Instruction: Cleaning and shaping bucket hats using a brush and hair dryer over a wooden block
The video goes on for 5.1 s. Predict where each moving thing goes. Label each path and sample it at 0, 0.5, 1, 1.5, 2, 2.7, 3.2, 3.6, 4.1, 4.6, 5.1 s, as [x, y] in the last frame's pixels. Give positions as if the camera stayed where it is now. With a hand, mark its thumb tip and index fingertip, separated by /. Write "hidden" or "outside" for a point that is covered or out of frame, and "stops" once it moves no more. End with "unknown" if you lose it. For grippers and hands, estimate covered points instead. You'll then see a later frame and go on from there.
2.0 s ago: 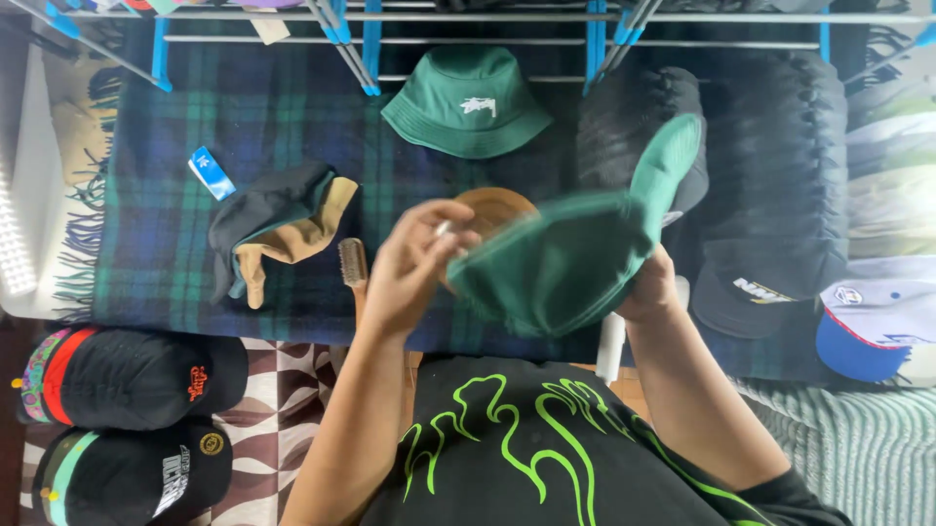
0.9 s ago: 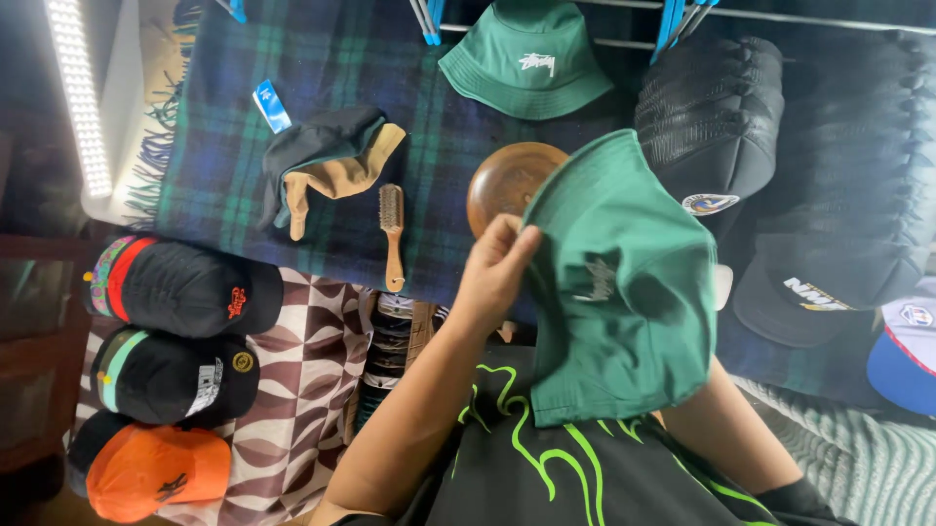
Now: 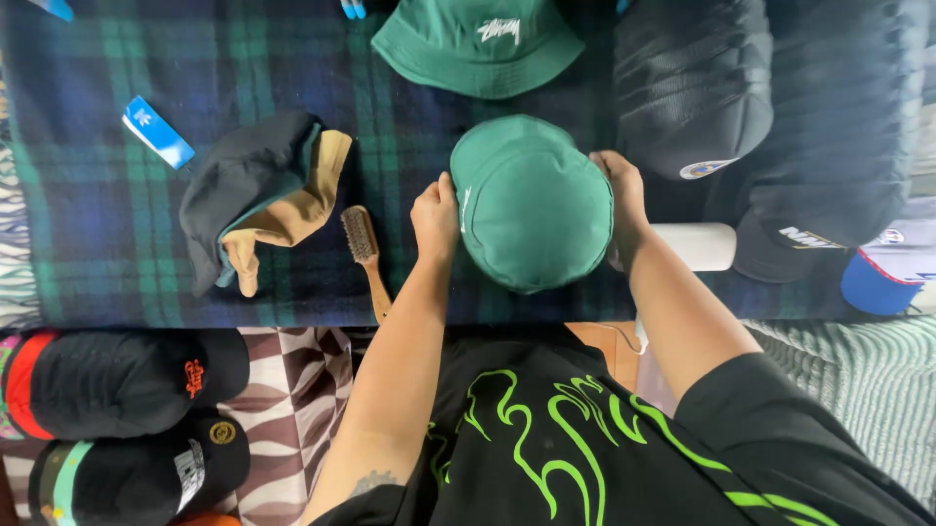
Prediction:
green bucket hat: [532, 205] [526, 208] [526, 213] [522, 214] [519, 213] [519, 214] [521, 224] [520, 214] [524, 211] [524, 220] [524, 220]
left hand: [445, 175]/[454, 200] [436, 186]/[450, 209] [471, 275]/[482, 292] [424, 202]/[427, 208] [435, 196]/[451, 219] [440, 158]/[443, 180] [474, 159]/[464, 175] [440, 200]/[450, 221] [438, 222]/[451, 238] [376, 262]/[361, 267] [390, 279]/[367, 273]
right hand: [597, 170]/[581, 175] [578, 181]/[567, 181] [617, 212]/[616, 202] [607, 181]/[603, 173] [578, 172]/[570, 173] [578, 162]/[579, 150] [560, 171]/[558, 177] [586, 193]/[573, 204] [598, 236]/[587, 233] [642, 263]/[632, 258] [607, 277]/[606, 255]

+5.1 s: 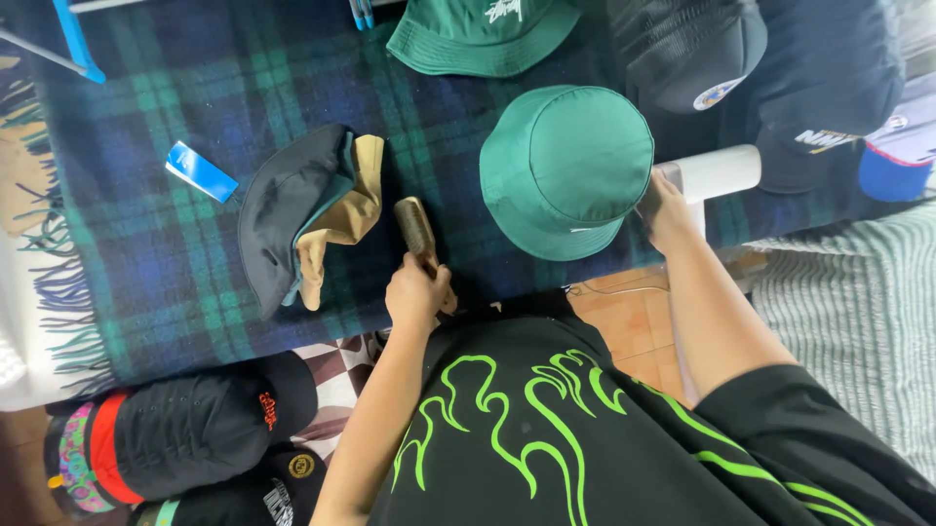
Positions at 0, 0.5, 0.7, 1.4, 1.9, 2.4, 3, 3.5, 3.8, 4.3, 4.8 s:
wooden brush: [423, 251] [617, 208] [698, 150] [564, 213] [668, 143] [654, 109] [638, 176] [622, 201] [626, 240] [641, 172] [651, 112]
left hand: [443, 265]/[418, 266] [602, 271]/[599, 240] [527, 214]/[515, 188] [508, 201]/[492, 173] [500, 201]/[488, 179] [618, 159]/[611, 120] [635, 155]/[637, 113] [645, 156]/[649, 113] [644, 155]/[649, 111] [648, 158]/[650, 115] [641, 147]/[632, 102]
right hand: [645, 218]/[640, 196] [600, 227]/[596, 195] [691, 181]/[726, 117] [619, 186]/[623, 192] [696, 168]/[678, 146] [658, 147]/[666, 109] [630, 199]/[648, 171] [617, 214]/[627, 190] [617, 279]/[636, 246] [637, 202]/[647, 170] [676, 134]/[660, 102]

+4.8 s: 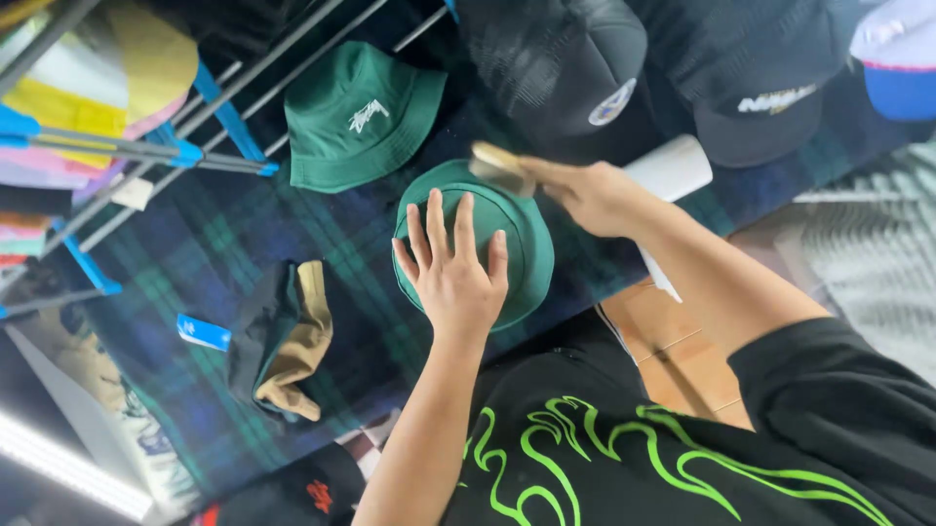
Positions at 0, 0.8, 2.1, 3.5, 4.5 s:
wooden brush: [519, 172] [417, 169] [410, 176] [452, 149] [353, 314]
left hand: [497, 234]/[468, 196] [477, 226]/[468, 206] [473, 243]/[467, 222] [497, 221]/[475, 198] [396, 320]/[343, 325]
right hand: [550, 189]/[523, 160] [422, 156]/[409, 173] [410, 158]/[404, 173] [457, 137]/[452, 141] [416, 238]/[406, 244]

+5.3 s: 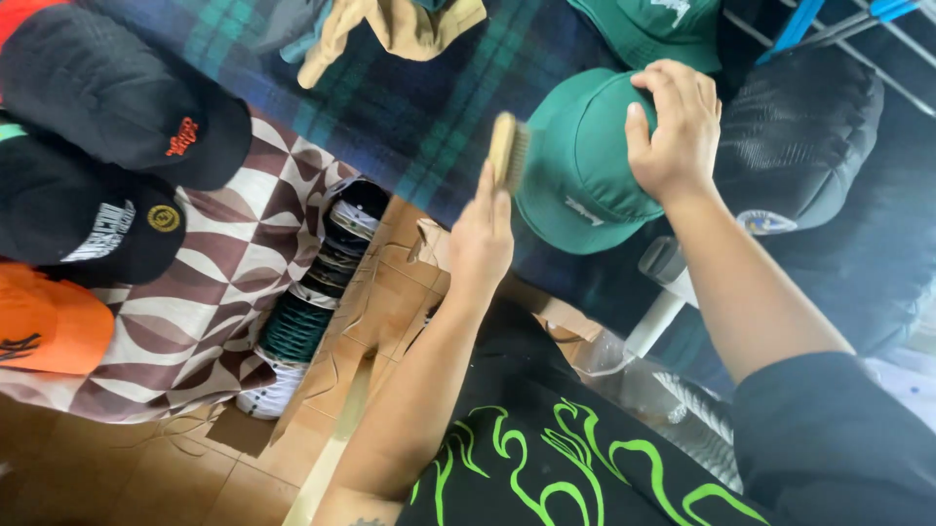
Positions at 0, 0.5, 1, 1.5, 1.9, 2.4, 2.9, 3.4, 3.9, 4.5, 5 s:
wooden brush: [503, 171] [491, 195] [552, 220] [562, 245] [546, 254] [575, 260] [625, 252] [692, 186] [689, 169] [506, 273] [508, 203]
left hand: [501, 193]/[488, 161] [504, 231]/[482, 198] [557, 259]/[542, 222] [581, 263]/[554, 243] [567, 270]/[552, 255] [560, 279]/[557, 260] [606, 274]/[603, 254] [638, 250]/[650, 245] [685, 218]/[675, 216] [517, 293]/[504, 303] [510, 220]/[524, 232]
right hand: [632, 108]/[636, 83] [626, 111]/[629, 86] [629, 110]/[628, 83] [635, 112]/[632, 87] [631, 113]/[631, 91] [625, 115]/[624, 94] [624, 124]/[630, 101] [618, 117]/[626, 86] [626, 114]/[635, 80] [635, 118]/[635, 93] [649, 114]/[644, 96]

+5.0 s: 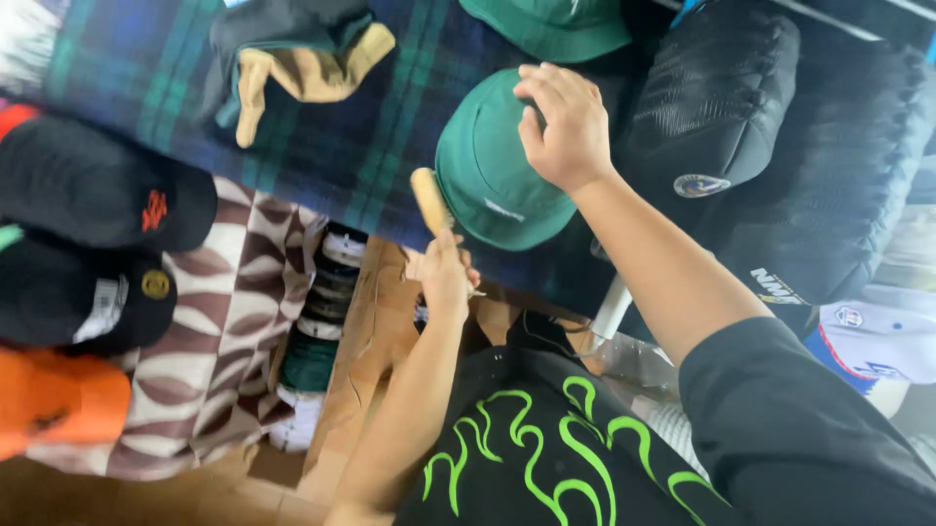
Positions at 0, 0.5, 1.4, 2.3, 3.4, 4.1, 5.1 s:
wooden brush: [437, 216] [453, 157] [621, 164] [640, 120] [591, 64] [449, 117] [462, 81]
left hand: [441, 232]/[461, 239] [448, 185]/[452, 177] [593, 168]/[589, 150] [659, 141]/[626, 85] [558, 52]/[560, 52] [432, 127]/[430, 127] [435, 121]/[433, 80]
right hand: [529, 111]/[519, 95] [531, 238]/[519, 206] [554, 253]/[537, 244] [549, 267]/[540, 252] [560, 166]/[554, 139] [516, 118]/[526, 76] [598, 130]/[583, 97]

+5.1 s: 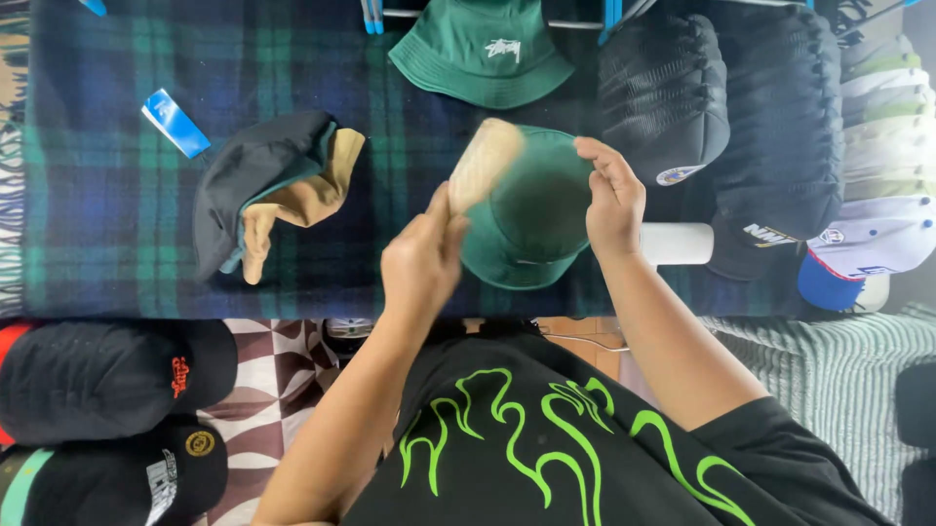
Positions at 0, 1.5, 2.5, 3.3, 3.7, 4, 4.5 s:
wooden brush: [475, 178] [463, 286] [548, 298] [588, 187] [565, 305] [435, 339] [369, 227]
left hand: [462, 220]/[449, 185] [483, 310]/[456, 305] [541, 323]/[530, 328] [605, 285]/[589, 292] [566, 337]/[546, 347] [442, 373]/[436, 358] [377, 266]/[359, 243]
right hand: [597, 173]/[577, 151] [556, 166]/[530, 140] [520, 179]/[501, 162] [517, 175]/[498, 161] [521, 176]/[504, 159] [614, 212]/[603, 180] [625, 293]/[656, 278]

